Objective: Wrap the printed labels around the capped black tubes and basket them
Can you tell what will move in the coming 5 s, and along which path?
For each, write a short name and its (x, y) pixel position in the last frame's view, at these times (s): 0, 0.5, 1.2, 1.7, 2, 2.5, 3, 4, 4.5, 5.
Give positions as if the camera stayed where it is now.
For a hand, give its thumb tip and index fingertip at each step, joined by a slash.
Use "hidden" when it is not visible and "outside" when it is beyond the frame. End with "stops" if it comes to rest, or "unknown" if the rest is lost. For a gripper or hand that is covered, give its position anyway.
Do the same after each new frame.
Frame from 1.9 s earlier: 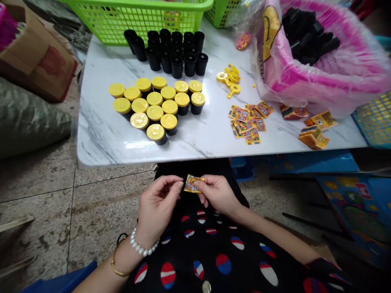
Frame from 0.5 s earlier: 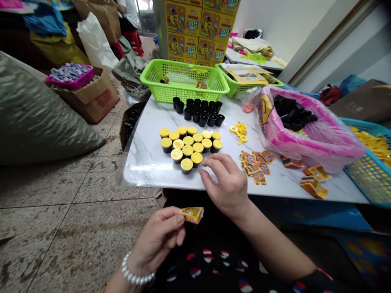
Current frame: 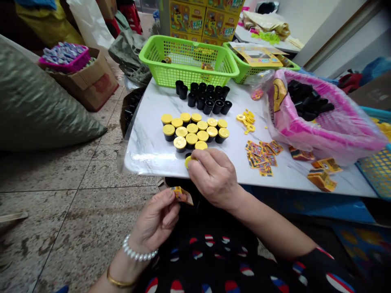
black tube with yellow cap: (189, 161) (209, 191) (214, 196) (217, 191) (221, 202) (213, 200) (214, 202) (217, 198) (218, 196) (190, 162)
yellow printed label sleeve: (182, 195) (192, 191) (198, 192) (203, 190) (214, 198) (211, 199) (213, 200) (218, 195) (219, 193) (186, 155)
left hand: (178, 193)/(182, 198) (191, 190)/(191, 196) (198, 189)/(196, 196) (200, 187)/(201, 194) (202, 198)/(200, 184) (221, 207)/(219, 192) (222, 208)/(226, 197) (220, 189)/(218, 199) (218, 180)/(216, 197) (186, 162)/(189, 154)
right hand: (193, 168)/(190, 167) (217, 196)/(212, 181) (220, 204)/(220, 192) (220, 196)/(220, 185) (223, 212)/(227, 194) (225, 208)/(225, 196) (224, 210)/(224, 199) (226, 204)/(220, 189) (220, 204)/(218, 181) (199, 170)/(180, 140)

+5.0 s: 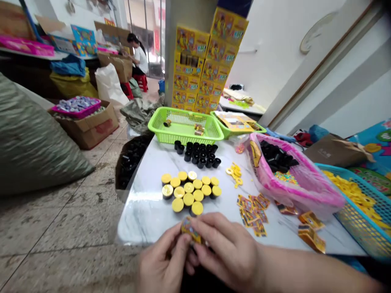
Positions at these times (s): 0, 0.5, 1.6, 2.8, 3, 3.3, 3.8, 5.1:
black tube with yellow cap: (197, 209) (197, 209) (197, 209) (197, 209) (197, 209) (202, 212) (207, 222) (215, 245)
yellow printed label sleeve: hidden hidden (221, 240) (207, 251) (196, 256) (192, 260) (187, 239) (199, 242)
left hand: (190, 236)/(191, 222) (179, 224)/(169, 216) (221, 240)/(218, 241) (203, 257)/(199, 257) (193, 252)/(188, 259) (193, 251)/(187, 258) (189, 243)/(188, 239) (194, 245)/(190, 240)
right hand: (203, 249)/(189, 222) (227, 154)/(227, 151) (231, 243)/(229, 246) (206, 261)/(208, 268) (206, 248)/(212, 240) (205, 218)/(209, 215) (210, 224)/(213, 213) (219, 257)/(220, 242)

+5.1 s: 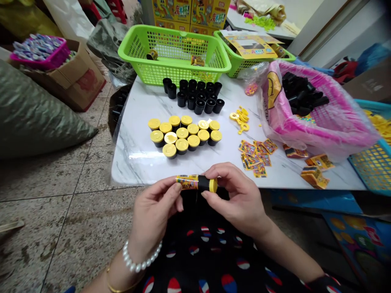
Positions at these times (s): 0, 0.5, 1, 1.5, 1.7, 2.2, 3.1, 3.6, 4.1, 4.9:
black tube with yellow cap: (206, 184) (209, 192) (222, 190) (218, 193) (221, 197) (218, 198) (215, 198) (218, 209) (217, 201) (220, 202)
yellow printed label sleeve: (188, 182) (189, 189) (209, 185) (215, 193) (217, 197) (215, 197) (212, 196) (217, 207) (216, 199) (216, 201)
left hand: (182, 185)/(180, 181) (201, 197)/(195, 178) (225, 201)/(220, 182) (218, 202)/(220, 187) (221, 208)/(227, 190) (222, 204)/(227, 192) (222, 199)/(214, 195) (225, 188)/(217, 199) (220, 188)/(218, 209) (227, 207)/(222, 195)
right hand: (208, 193)/(210, 181) (214, 207)/(220, 189) (227, 202)/(236, 190) (227, 206)/(230, 191) (229, 208)/(230, 192) (225, 209)/(225, 191) (228, 210)/(229, 203) (226, 212)/(224, 203) (225, 209)/(226, 209) (225, 213)/(230, 199)

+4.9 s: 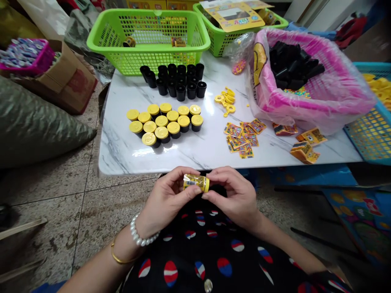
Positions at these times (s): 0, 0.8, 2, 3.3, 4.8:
black tube with yellow cap: (199, 184) hidden hidden hidden outside
yellow printed label sleeve: (194, 183) hidden hidden hidden outside

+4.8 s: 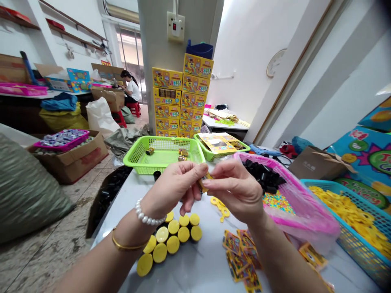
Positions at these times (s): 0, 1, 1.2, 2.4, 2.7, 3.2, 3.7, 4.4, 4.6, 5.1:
black tube with yellow cap: (205, 181) (194, 146) hidden hidden hidden hidden hidden hidden hidden hidden
yellow printed label sleeve: (204, 180) (193, 146) hidden hidden hidden hidden hidden hidden hidden hidden
left hand: (208, 164)/(201, 183) (182, 150)/(176, 145) (179, 151)/(176, 146) outside outside outside outside outside outside outside
right hand: (209, 190)/(208, 184) (189, 150)/(191, 146) unknown

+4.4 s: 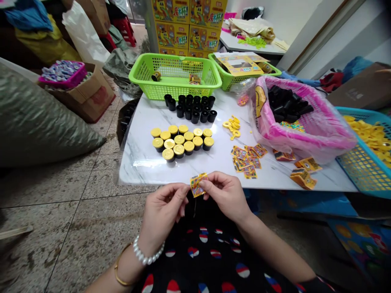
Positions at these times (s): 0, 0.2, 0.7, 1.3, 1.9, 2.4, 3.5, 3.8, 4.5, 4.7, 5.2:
black tube with yellow cap: (208, 143) (208, 143) (208, 143) (208, 143) (208, 143) (208, 143) (210, 171) (207, 176) (205, 177) (204, 175) (207, 177)
yellow printed label sleeve: (199, 185) (193, 188) (194, 182) (191, 182) (189, 178) (181, 181) (189, 177) stops
left hand: (188, 189)/(191, 194) (191, 188)/(190, 189) (183, 185)/(176, 185) (185, 186)/(181, 182) (186, 185)/(187, 183) (177, 183)/(174, 185) (185, 177)/(183, 182) (187, 176)/(186, 180) (187, 173)/(186, 177) (187, 175)/(186, 178) (188, 178)/(189, 184)
right hand: (199, 182)/(200, 186) (196, 187)/(195, 190) (195, 179)/(194, 184) (193, 180)/(195, 190) (192, 179)/(192, 188) (205, 153)/(211, 156) (217, 171)/(216, 159) (214, 173)/(208, 166) (210, 175)/(209, 170) (209, 172)/(208, 167) (207, 185)/(211, 171)

